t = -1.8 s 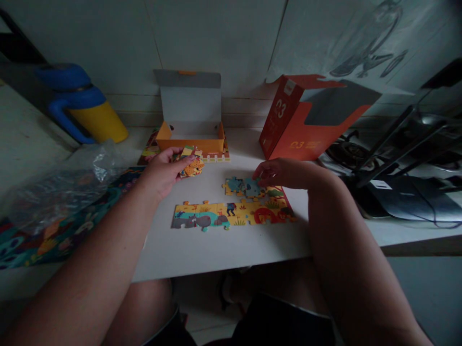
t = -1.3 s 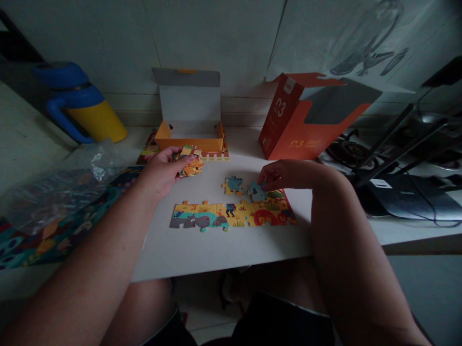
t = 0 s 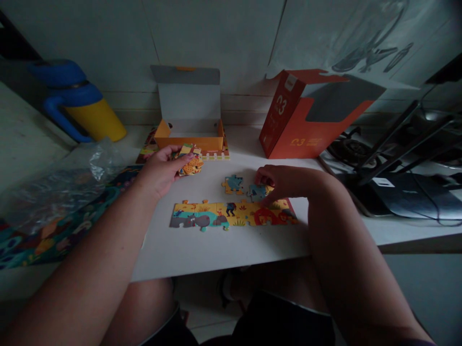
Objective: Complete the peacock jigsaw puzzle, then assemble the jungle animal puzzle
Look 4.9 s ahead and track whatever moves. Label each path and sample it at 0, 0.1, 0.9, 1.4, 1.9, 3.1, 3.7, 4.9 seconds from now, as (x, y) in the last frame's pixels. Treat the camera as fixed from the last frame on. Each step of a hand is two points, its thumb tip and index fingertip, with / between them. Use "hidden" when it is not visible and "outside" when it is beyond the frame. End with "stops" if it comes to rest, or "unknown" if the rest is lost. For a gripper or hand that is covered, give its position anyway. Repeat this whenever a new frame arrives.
blue and yellow jigsaw piece: (233, 184) (233, 184) (233, 184) (233, 184) (233, 184) (235, 184) (242, 190) (242, 191)
right hand: (263, 207)/(258, 186) (262, 207)/(258, 186) (263, 207)/(259, 185) (263, 202)/(260, 185) (262, 206)/(256, 186) (242, 188)/(242, 177) (246, 192)/(249, 184) (247, 198)/(241, 186)

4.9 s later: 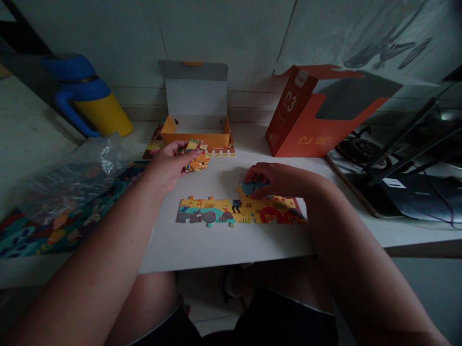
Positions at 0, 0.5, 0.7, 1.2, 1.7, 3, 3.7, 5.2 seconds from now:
bunch of jigsaw pieces: (196, 157) (221, 176) (221, 176) (198, 161) (197, 160) (181, 146) (183, 148) (196, 159)
yellow jigsaw piece with tree: hidden (227, 165) (231, 162) (253, 167) (250, 168) (188, 188) stops
left hand: (201, 152)/(193, 146) (231, 179)/(224, 164) (231, 180)/(225, 165) (207, 156)/(199, 150) (206, 154)/(196, 149) (184, 136)/(175, 137) (187, 138)/(177, 138) (206, 151)/(201, 150)
right hand: (252, 195)/(247, 183) (228, 169)/(235, 165) (235, 160)/(240, 161) (252, 155)/(249, 157) (251, 160)/(247, 160) (192, 180)/(186, 179) (191, 178)/(187, 178) (208, 157)/(213, 152)

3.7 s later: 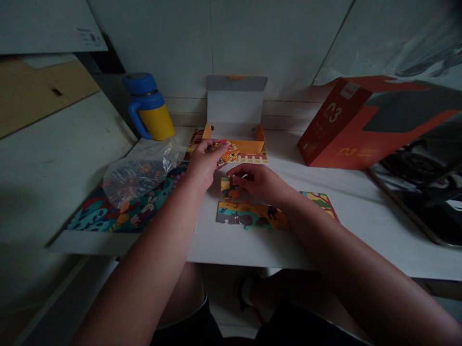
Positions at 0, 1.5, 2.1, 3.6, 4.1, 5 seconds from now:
bunch of jigsaw pieces: (224, 152) (236, 163) (235, 163) (231, 161) (232, 161) (241, 165)
orange tiger jigsaw piece: hidden (242, 168) (247, 167) (245, 192) stops
left hand: (230, 143)/(220, 142) (248, 156)/(241, 154) (242, 152)/(235, 151) (236, 149)/(227, 149) (239, 150)/(230, 150) (245, 162)/(241, 152)
right hand: (232, 180)/(227, 179) (247, 161)/(251, 156) (251, 158)/(255, 163) (244, 198)/(242, 186) (248, 183)/(248, 177) (264, 156)/(268, 157)

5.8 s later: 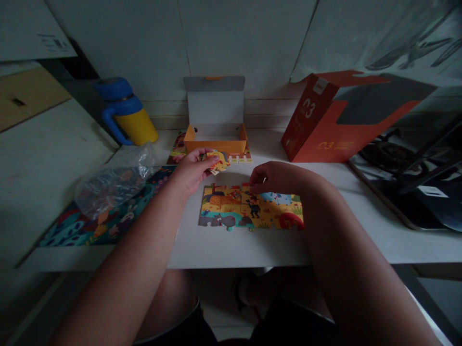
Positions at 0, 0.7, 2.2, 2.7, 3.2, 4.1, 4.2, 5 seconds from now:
right hand: (252, 193)/(253, 191) (248, 197)/(249, 189) (255, 194)/(253, 189) (254, 205)/(252, 188) (254, 196)/(251, 189) (256, 189)/(253, 189) (251, 198)/(248, 188) (251, 232)/(233, 190)

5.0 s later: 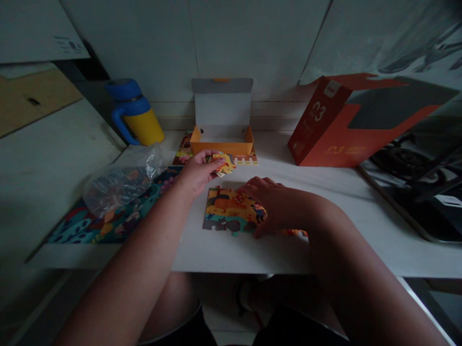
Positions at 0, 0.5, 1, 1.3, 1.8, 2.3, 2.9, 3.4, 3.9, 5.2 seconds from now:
bunch of jigsaw pieces: (224, 163) (230, 172) (227, 169) (225, 163) (218, 156) stops
orange lion body jigsaw piece: hidden hidden (238, 164) (247, 159) (246, 164) (314, 193) (307, 237) (303, 236) (303, 231) (322, 230)
red and yellow lion mane jigsaw piece: hidden hidden hidden (230, 162) (222, 155) (221, 153) (223, 154) stops
left hand: (224, 161)/(219, 155) (235, 167)/(229, 158) (238, 176)/(233, 160) (230, 167)/(224, 155) (222, 158)/(213, 149) stops
right hand: (256, 237)/(238, 192) (243, 185)/(244, 165) (242, 170)/(250, 168) (248, 157)/(259, 162) (247, 165)/(251, 162) (318, 197)/(319, 185) (314, 237)/(316, 233) (313, 234)/(317, 230) (311, 230)/(318, 228) (331, 227)/(335, 228)

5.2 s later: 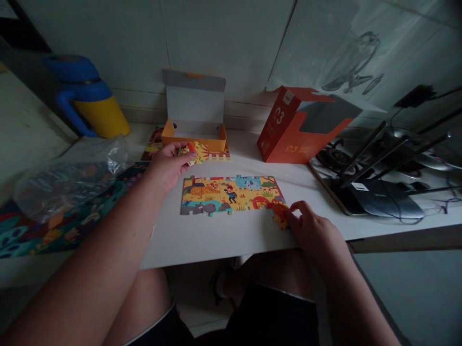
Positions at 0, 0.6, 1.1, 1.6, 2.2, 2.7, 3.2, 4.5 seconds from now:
bunch of jigsaw pieces: (193, 153) (220, 178) (219, 189) (216, 173) stops
red and yellow lion mane jigsaw piece: (198, 152) (228, 179) (237, 192) (273, 217) (271, 219) (274, 224) (273, 224) (271, 221)
left hand: (198, 155)/(188, 146) (223, 184)/(220, 168) (223, 195)/(225, 178) (217, 177)/(214, 162) stops
right hand: (288, 212)/(291, 213) (245, 195)/(250, 192) (246, 192)/(251, 202) (277, 219)/(280, 218) (272, 220)/(273, 219) (268, 230)/(273, 221) (279, 229)/(278, 222) (289, 228)/(284, 220)

